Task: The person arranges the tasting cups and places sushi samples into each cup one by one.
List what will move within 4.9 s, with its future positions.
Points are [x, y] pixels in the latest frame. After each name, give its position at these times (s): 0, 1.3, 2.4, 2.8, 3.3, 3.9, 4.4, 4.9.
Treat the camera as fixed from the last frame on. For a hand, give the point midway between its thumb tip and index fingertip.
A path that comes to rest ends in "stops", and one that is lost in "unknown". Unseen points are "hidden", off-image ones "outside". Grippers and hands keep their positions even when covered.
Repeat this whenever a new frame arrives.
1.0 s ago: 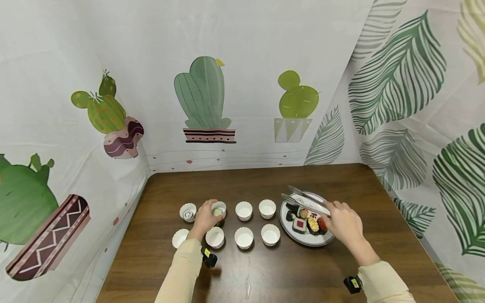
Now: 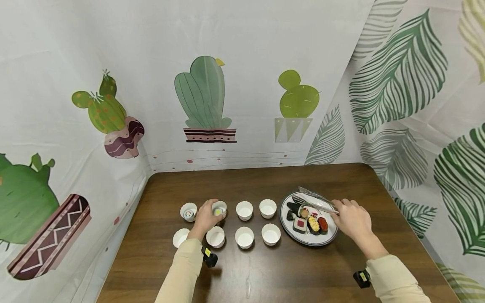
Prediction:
left hand: [222, 208] [222, 208] [222, 208] [222, 208] [222, 208] [222, 208] [224, 202] [232, 199]

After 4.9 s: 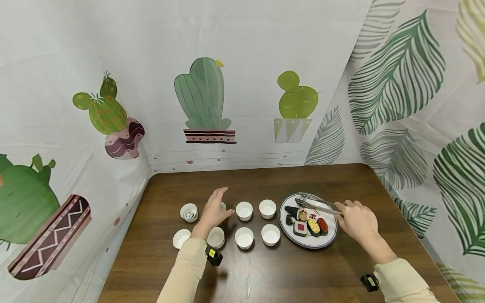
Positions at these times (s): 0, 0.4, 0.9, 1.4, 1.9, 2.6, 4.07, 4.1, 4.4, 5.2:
metal tongs: [319, 205] [316, 203] [312, 201] [305, 199] [295, 199] [278, 202] [264, 208] [264, 208] [265, 209] [278, 205]
white swirl sushi roll: [302, 199] [298, 198] [294, 196] [286, 195] [275, 196] [259, 200] [244, 209] stops
left hand: [232, 200] [241, 201] [246, 206] stops
right hand: [340, 210] [337, 208] [333, 207] [325, 205] [314, 205] [298, 207] [282, 211] [282, 211] [285, 212] [299, 211]

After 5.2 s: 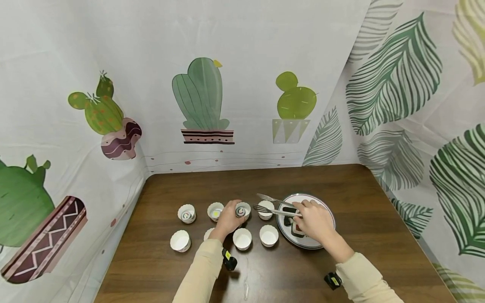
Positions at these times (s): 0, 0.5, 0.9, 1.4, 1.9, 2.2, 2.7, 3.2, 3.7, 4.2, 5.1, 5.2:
metal tongs: [277, 206] [288, 205] [296, 206] [307, 208] [311, 213] [314, 215] [314, 215] [314, 215] [314, 215] [317, 214] stops
cone-shaped sushi hand roll: [290, 210] [290, 210] [290, 210] [290, 210] [290, 210] [290, 210] [290, 210] [295, 213] [296, 211] [298, 209] [301, 205] [301, 205]
left hand: [245, 210] [245, 210] [245, 210] [245, 210] [245, 210] [245, 210] [244, 210] [244, 210] [244, 209] [248, 205] [263, 202] [264, 202]
right hand: [297, 212] [308, 211] [317, 213] [327, 217] [333, 220] [334, 221] [335, 222] [333, 223] [334, 222] [336, 220] [340, 216] [340, 216]

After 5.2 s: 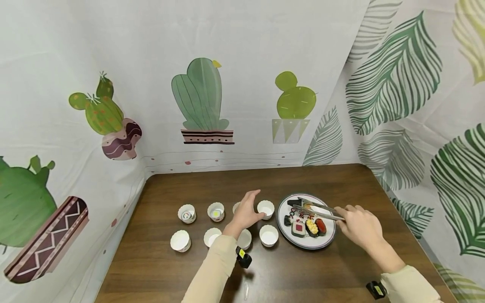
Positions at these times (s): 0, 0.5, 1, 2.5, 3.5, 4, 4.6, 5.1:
metal tongs: [318, 210] [318, 210] [315, 208] [297, 205] [289, 204] [286, 202] stops
cone-shaped sushi hand roll: [300, 205] [300, 203] [297, 202] [280, 203] [274, 205] [272, 204] stops
right hand: [340, 216] [341, 215] [338, 214] [320, 206] [311, 203] [307, 199] stops

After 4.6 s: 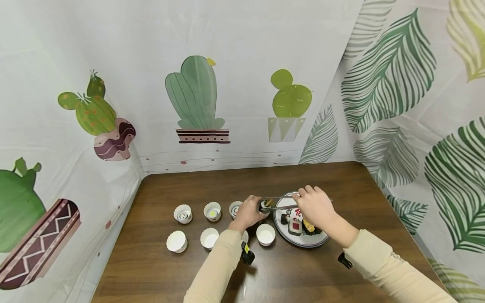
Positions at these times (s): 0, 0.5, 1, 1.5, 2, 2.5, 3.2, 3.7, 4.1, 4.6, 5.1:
metal tongs: [279, 203] [280, 203] [284, 205] [294, 201] [301, 205] [301, 213] [299, 214] [298, 213] [298, 213] [300, 211] [301, 210]
right hand: [302, 199] [303, 198] [306, 202] [317, 202] [325, 208] [325, 215] [323, 218] [321, 217] [322, 218] [322, 216] [323, 214]

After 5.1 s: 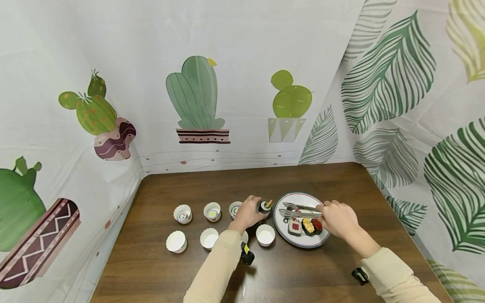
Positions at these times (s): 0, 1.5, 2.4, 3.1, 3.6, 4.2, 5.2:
metal tongs: [301, 210] [304, 212] [305, 212] [307, 210] [308, 208] [309, 205] [311, 204]
small dark seaweed maki roll: [286, 216] [289, 211] [289, 210] [289, 207] [289, 204] [290, 201] [290, 199]
left hand: [264, 207] [265, 206] [251, 204] [224, 210] [202, 218] [182, 232] [179, 241]
right hand: [323, 215] [327, 217] [328, 217] [330, 215] [331, 214] [334, 211] [335, 210]

